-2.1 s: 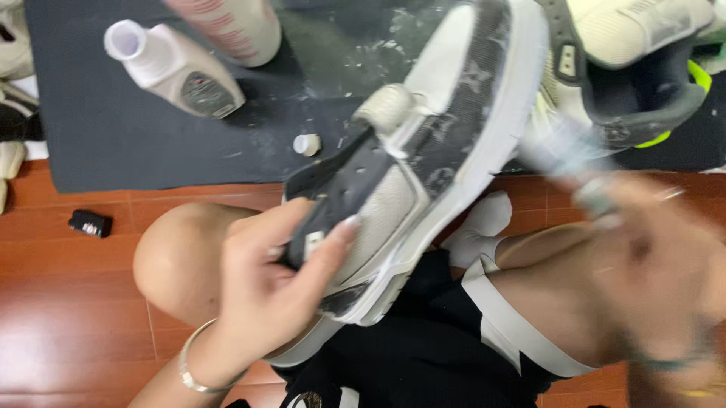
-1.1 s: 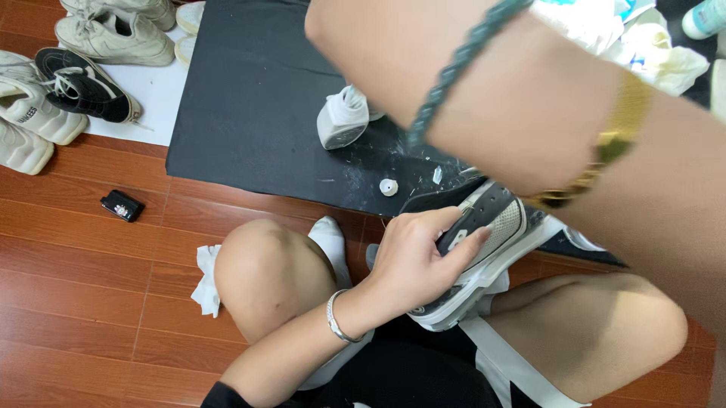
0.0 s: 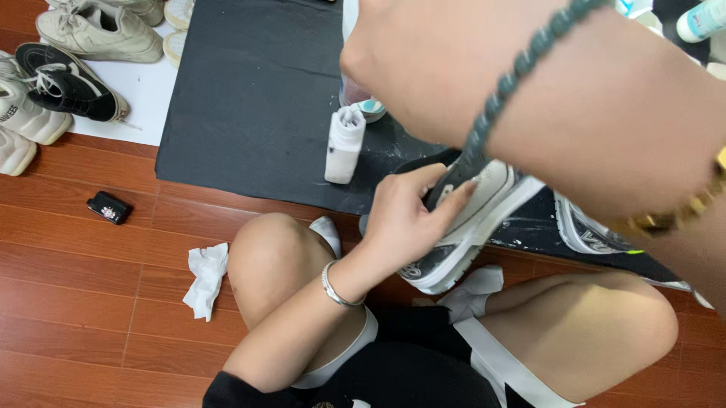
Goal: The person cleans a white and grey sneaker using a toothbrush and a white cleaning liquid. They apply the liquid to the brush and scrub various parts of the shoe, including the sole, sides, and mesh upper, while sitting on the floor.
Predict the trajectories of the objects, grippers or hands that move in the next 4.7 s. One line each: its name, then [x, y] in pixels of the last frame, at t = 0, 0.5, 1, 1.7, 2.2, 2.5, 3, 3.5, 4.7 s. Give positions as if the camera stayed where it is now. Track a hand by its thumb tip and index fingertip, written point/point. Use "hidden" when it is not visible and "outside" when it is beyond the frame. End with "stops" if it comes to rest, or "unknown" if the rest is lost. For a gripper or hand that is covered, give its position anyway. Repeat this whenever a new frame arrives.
white and grey sneaker: [476, 210] [455, 196] [478, 154] [478, 188] [472, 191] [462, 175] [490, 195] [492, 207] [485, 188]
white and teal toothbrush: [369, 108] [410, 123] [553, 216] [529, 254] [502, 274] [479, 302] [527, 274] [490, 293] [519, 266]
left hand: [471, 187]/[458, 190] [450, 171]/[440, 169] [445, 163]/[437, 179] [461, 184]/[448, 199] [447, 193]/[433, 207] [446, 162]/[430, 191] [465, 189]/[450, 207] [470, 183]/[456, 205] [477, 179]/[466, 196]
right hand: [437, 79]/[430, 76] [483, 117]/[467, 98] [587, 257]/[587, 234] [552, 279]/[545, 249] [551, 281]/[540, 253] [513, 308]/[498, 279] [544, 304]/[541, 278] [543, 301]/[530, 273] [545, 284]/[538, 254]

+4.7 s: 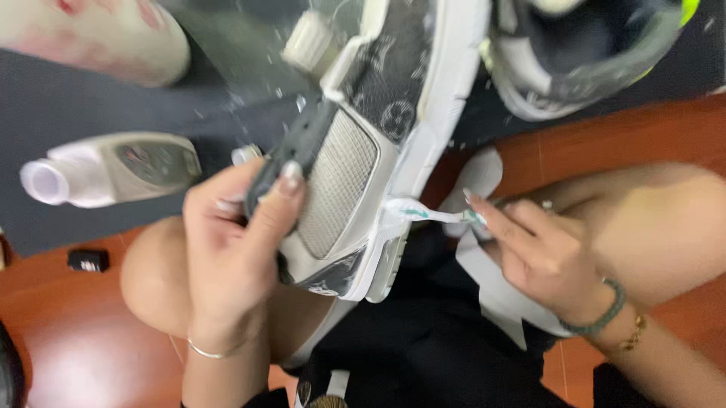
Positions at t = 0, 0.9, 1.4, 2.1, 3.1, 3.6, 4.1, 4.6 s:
white and grey sneaker: [369, 142] [366, 105] [366, 105] [395, 127] [278, 198] stops
white and teal toothbrush: [454, 216] [505, 182] [390, 235] [643, 267] [400, 250] [435, 232] [483, 231] [461, 286]
small white cleaner bottle: [116, 170] [116, 170] [116, 170] [119, 193] [158, 276] [188, 265] [308, 300] [276, 271]
left hand: [299, 175]/[302, 199] [289, 288]/[264, 280] [236, 294]/[209, 293] [161, 169]/[82, 172] [123, 268]/[78, 243] [188, 267]/[161, 227] [280, 317]/[290, 267] [253, 236]/[255, 234]
right hand: [497, 223]/[470, 196] [479, 232]/[474, 200] [361, 251]/[394, 239] [479, 243]/[507, 233] [452, 297]/[438, 277] [521, 281]/[521, 255] [567, 254]/[511, 236] [508, 312]/[498, 302]

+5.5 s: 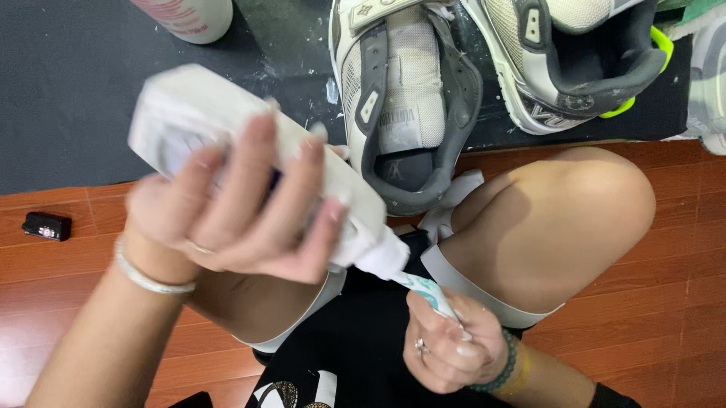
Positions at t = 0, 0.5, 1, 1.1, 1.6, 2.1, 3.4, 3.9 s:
white and grey sneaker: [404, 96] [404, 96] [404, 96] [404, 96] [409, 55] [356, 84] [318, 82] [317, 82]
white and teal toothbrush: [431, 295] [441, 283] [445, 277] [443, 281] [523, 263] [481, 199] [389, 152] [398, 170]
small white cleaner bottle: [261, 170] [155, 98] [114, 88] [120, 80] stops
left hand: [315, 170]/[319, 180] [155, 114]/[132, 66] [154, 130]/[65, 61] [139, 155]/[41, 95] [454, 193]/[431, 181] [295, 188]/[305, 178] [232, 182]/[241, 197] [233, 176]/[243, 189]
right hand: [448, 296]/[460, 335] [486, 292]/[493, 331] [483, 293]/[466, 327] [479, 294]/[465, 328] [548, 284]/[514, 308] [483, 244]/[467, 242] [394, 192]/[391, 182] [415, 196]/[414, 184]

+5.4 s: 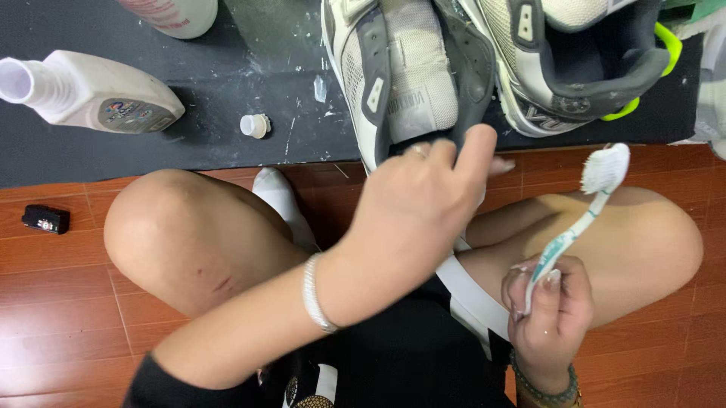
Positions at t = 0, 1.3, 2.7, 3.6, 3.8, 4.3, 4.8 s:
white and grey sneaker: [411, 77] [446, 113] [433, 145] [470, 151] [454, 143] [445, 151] [442, 154]
white and teal toothbrush: [571, 232] [545, 227] [464, 182] [516, 144] [480, 164] [488, 132] [486, 134]
left hand: [467, 164]/[473, 143] [479, 29]/[428, 20] [408, 2]/[405, 77] [424, 74]/[396, 134] [415, 72]/[409, 125] [398, 66]/[387, 125] [390, 69]/[369, 147]
right hand: [546, 274]/[529, 270] [509, 274]/[516, 255] [481, 221]/[487, 205] [500, 216]/[507, 193] [500, 214]/[507, 196] [494, 201]/[501, 186] [495, 196]/[517, 182]

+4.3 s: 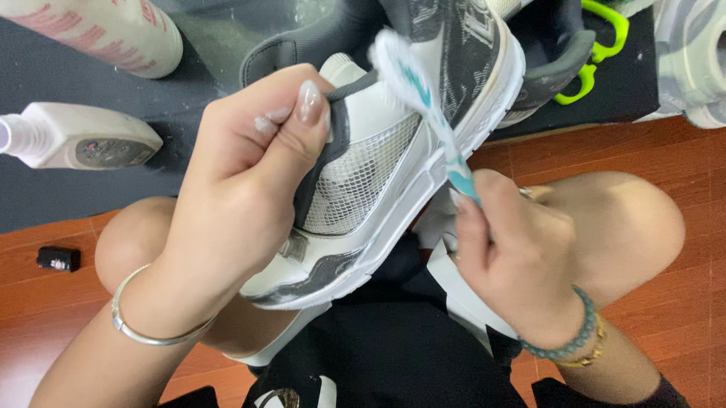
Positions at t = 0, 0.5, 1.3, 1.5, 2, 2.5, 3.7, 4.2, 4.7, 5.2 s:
white and grey sneaker: [380, 164] [375, 168] [370, 152] [376, 149] [372, 154] [325, 142] [412, 113] [400, 148] [385, 163] [341, 114]
white and teal toothbrush: [442, 136] [443, 138] [405, 176] [417, 147] [456, 125] [393, 245] [421, 207] [642, 230] [641, 232] [528, 235]
left hand: [319, 92]/[323, 146] [309, 97]/[304, 170] [313, 107]/[324, 160] [312, 103]/[318, 167] [276, 58]/[297, 87] [232, 15]/[217, 98] [358, 32]/[374, 41] [320, 75]/[308, 134] [463, 193]/[383, 132] [433, 249]/[389, 220]
right hand: [458, 203]/[462, 187] [460, 197]/[479, 181] [438, 217]/[443, 202] [437, 222]/[437, 203] [456, 203]/[461, 196] [427, 250]/[425, 245] [479, 207]/[494, 206] [589, 240]/[581, 231] [587, 263]/[562, 248] [508, 265]/[488, 264]

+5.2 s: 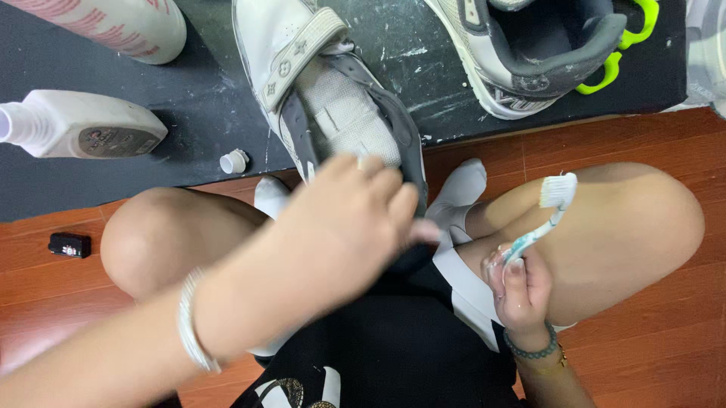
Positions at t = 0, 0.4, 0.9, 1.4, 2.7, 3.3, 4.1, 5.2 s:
white and grey sneaker: [335, 108] [325, 120] [355, 107] [357, 112] [293, 160] [306, 159] [254, 154] [251, 158]
white and teal toothbrush: [535, 232] [428, 296] [442, 264] [479, 230] [384, 226] [372, 240] [372, 253] [371, 258]
left hand: [429, 246]/[384, 215] [359, 221]/[341, 202] [479, 161]/[419, 164] [479, 158]/[425, 158] [310, 261]/[300, 247] [318, 267]/[307, 258] [286, 270]/[266, 275] [279, 271]/[260, 282]
right hand: [514, 263]/[494, 262] [449, 295]/[444, 282] [452, 280]/[469, 263] [490, 249]/[506, 241] [398, 260]/[396, 274] [394, 275]/[394, 284] [392, 280]/[400, 280] [385, 277]/[391, 278]

